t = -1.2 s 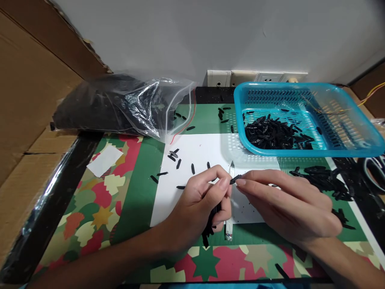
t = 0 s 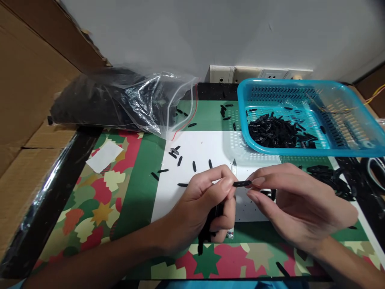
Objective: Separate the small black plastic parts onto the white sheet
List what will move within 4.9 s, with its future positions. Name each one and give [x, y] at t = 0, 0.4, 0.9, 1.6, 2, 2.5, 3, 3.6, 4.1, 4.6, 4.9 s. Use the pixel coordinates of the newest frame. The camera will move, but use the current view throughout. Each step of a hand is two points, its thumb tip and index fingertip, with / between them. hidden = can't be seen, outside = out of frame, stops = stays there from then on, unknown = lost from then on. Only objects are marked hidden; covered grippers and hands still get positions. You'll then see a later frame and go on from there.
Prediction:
bunch of small black plastic parts: [209, 224] [211, 221] [212, 220] [213, 218] [213, 220] [213, 219] [213, 219] [214, 217] [216, 217] [215, 218] [215, 221]
left hand: [234, 174]/[228, 200] [235, 172]/[228, 195] [236, 173]/[229, 194] [237, 174]/[228, 194] [239, 176]/[230, 197] [240, 176]/[232, 195] [238, 176]/[234, 196] [239, 173]/[232, 193] [244, 177]/[232, 198] [240, 173]/[231, 195] [239, 176]/[231, 199]
right hand: [250, 188]/[253, 192] [254, 183]/[243, 189] [245, 183]/[242, 184] [248, 184]/[240, 188] [248, 185]/[241, 190] [241, 186]/[245, 193] [245, 187]/[251, 190] [246, 184]/[244, 184] [245, 185]/[243, 188] stops

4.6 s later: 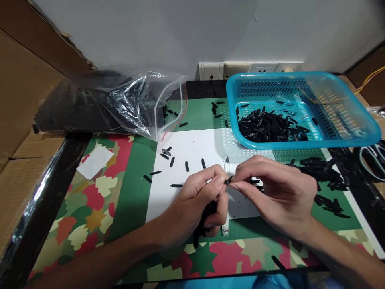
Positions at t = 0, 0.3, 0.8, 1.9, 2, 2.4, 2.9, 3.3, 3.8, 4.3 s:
left hand: [229, 172]/[221, 195] [227, 175]/[221, 199] [230, 178]/[220, 203] [228, 176]/[219, 198] [228, 176]/[219, 199] [230, 176]/[224, 196] [228, 176]/[224, 199] [226, 174]/[222, 198] [224, 174]/[220, 200] [222, 170]/[213, 195]
right hand: [235, 182]/[234, 187] [236, 184]/[231, 188] [237, 185]/[232, 191] [234, 182]/[230, 191] [236, 182]/[231, 192] [232, 182]/[234, 190] [231, 180]/[233, 190] [235, 178]/[236, 186] [251, 163]/[249, 173] [230, 190]/[231, 186]

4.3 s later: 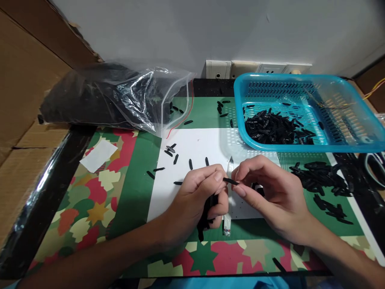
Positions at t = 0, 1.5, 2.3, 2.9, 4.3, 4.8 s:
left hand: [229, 169]/[218, 193] [232, 175]/[223, 198] [233, 176]/[223, 198] [233, 176]/[224, 198] [226, 166]/[218, 194] [227, 166]/[218, 192]
right hand: [236, 190]/[237, 185] [243, 182]/[237, 187] [239, 184]/[234, 184] [234, 181]/[235, 186] [240, 177]/[239, 182] [241, 178]/[239, 183]

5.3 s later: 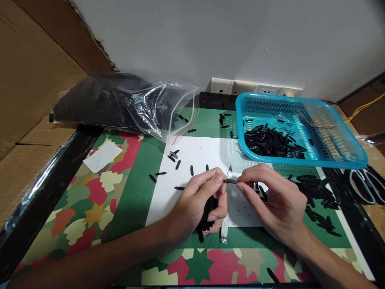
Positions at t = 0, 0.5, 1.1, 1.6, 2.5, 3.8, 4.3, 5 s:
bunch of small black plastic parts: [207, 215] [207, 216] [208, 217] [210, 221] [209, 222] [209, 229] [210, 230] [209, 234]
small black plastic part: [230, 181] [230, 182] [232, 183] [233, 186] [233, 187] [233, 188] [232, 189] [237, 197]
left hand: [227, 171]/[221, 194] [227, 175]/[221, 195] [230, 177]/[224, 195] [229, 179]/[223, 202] [235, 179]/[224, 202] [233, 183]/[222, 203] [236, 184]/[223, 206] [239, 187]/[225, 212]
right hand: [241, 185]/[240, 189] [240, 185]/[240, 189] [241, 185]/[240, 189] [241, 189]/[238, 196] [241, 191]/[234, 194] [236, 197]/[232, 203] [235, 189]/[236, 210] [239, 205]/[237, 211]

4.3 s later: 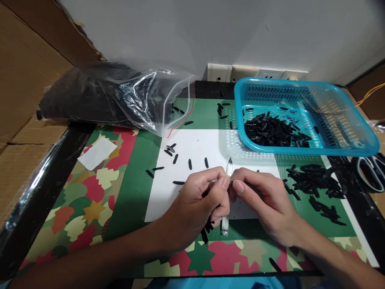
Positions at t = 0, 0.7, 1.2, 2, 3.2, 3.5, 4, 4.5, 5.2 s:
bunch of small black plastic parts: [208, 226] [207, 230] [207, 236] [208, 239] [206, 235] [207, 230] [208, 224] [209, 222] [208, 218]
small black plastic part: [231, 183] [236, 191] [239, 195] [240, 198] [237, 194] [237, 190] [234, 184] [233, 183] [230, 182]
left hand: [235, 177]/[222, 200] [238, 180]/[223, 206] [238, 188]/[222, 213] [242, 192]/[224, 215] [235, 185]/[222, 209] [234, 182]/[221, 204] [232, 175]/[220, 202] [231, 173]/[219, 201] [227, 170]/[219, 201]
right hand: [233, 183]/[236, 204] [238, 199]/[236, 205] [236, 202]/[235, 210] [240, 202]/[231, 212] [235, 201]/[234, 201] [236, 196]/[235, 197] [236, 190]/[235, 189] stops

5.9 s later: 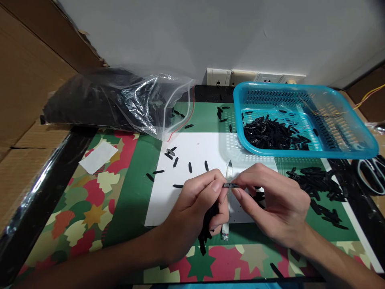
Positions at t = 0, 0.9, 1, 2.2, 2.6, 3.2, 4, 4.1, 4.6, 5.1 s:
bunch of small black plastic parts: [208, 223] [208, 230] [208, 230] [208, 225] [205, 214] [209, 210] [207, 214] [207, 217] [203, 211] [199, 202]
small black plastic part: hidden hidden hidden hidden hidden hidden [234, 189] [232, 189] [223, 173] [213, 166]
left hand: [226, 176]/[219, 205] [230, 180]/[218, 210] [230, 180]/[218, 209] [225, 175]/[216, 206] [216, 168]/[215, 195] [224, 169]/[220, 197] [227, 170]/[224, 198] [228, 172]/[226, 202] [220, 168]/[213, 194] [212, 160]/[205, 186]
right hand: [236, 190]/[234, 193] [238, 192]/[231, 194] [238, 192]/[231, 194] [241, 190]/[237, 200] [265, 184]/[277, 207] [227, 229]/[210, 222] [242, 195]/[239, 198] [241, 193]/[239, 196] [233, 190]/[232, 192] [207, 238]/[206, 240]

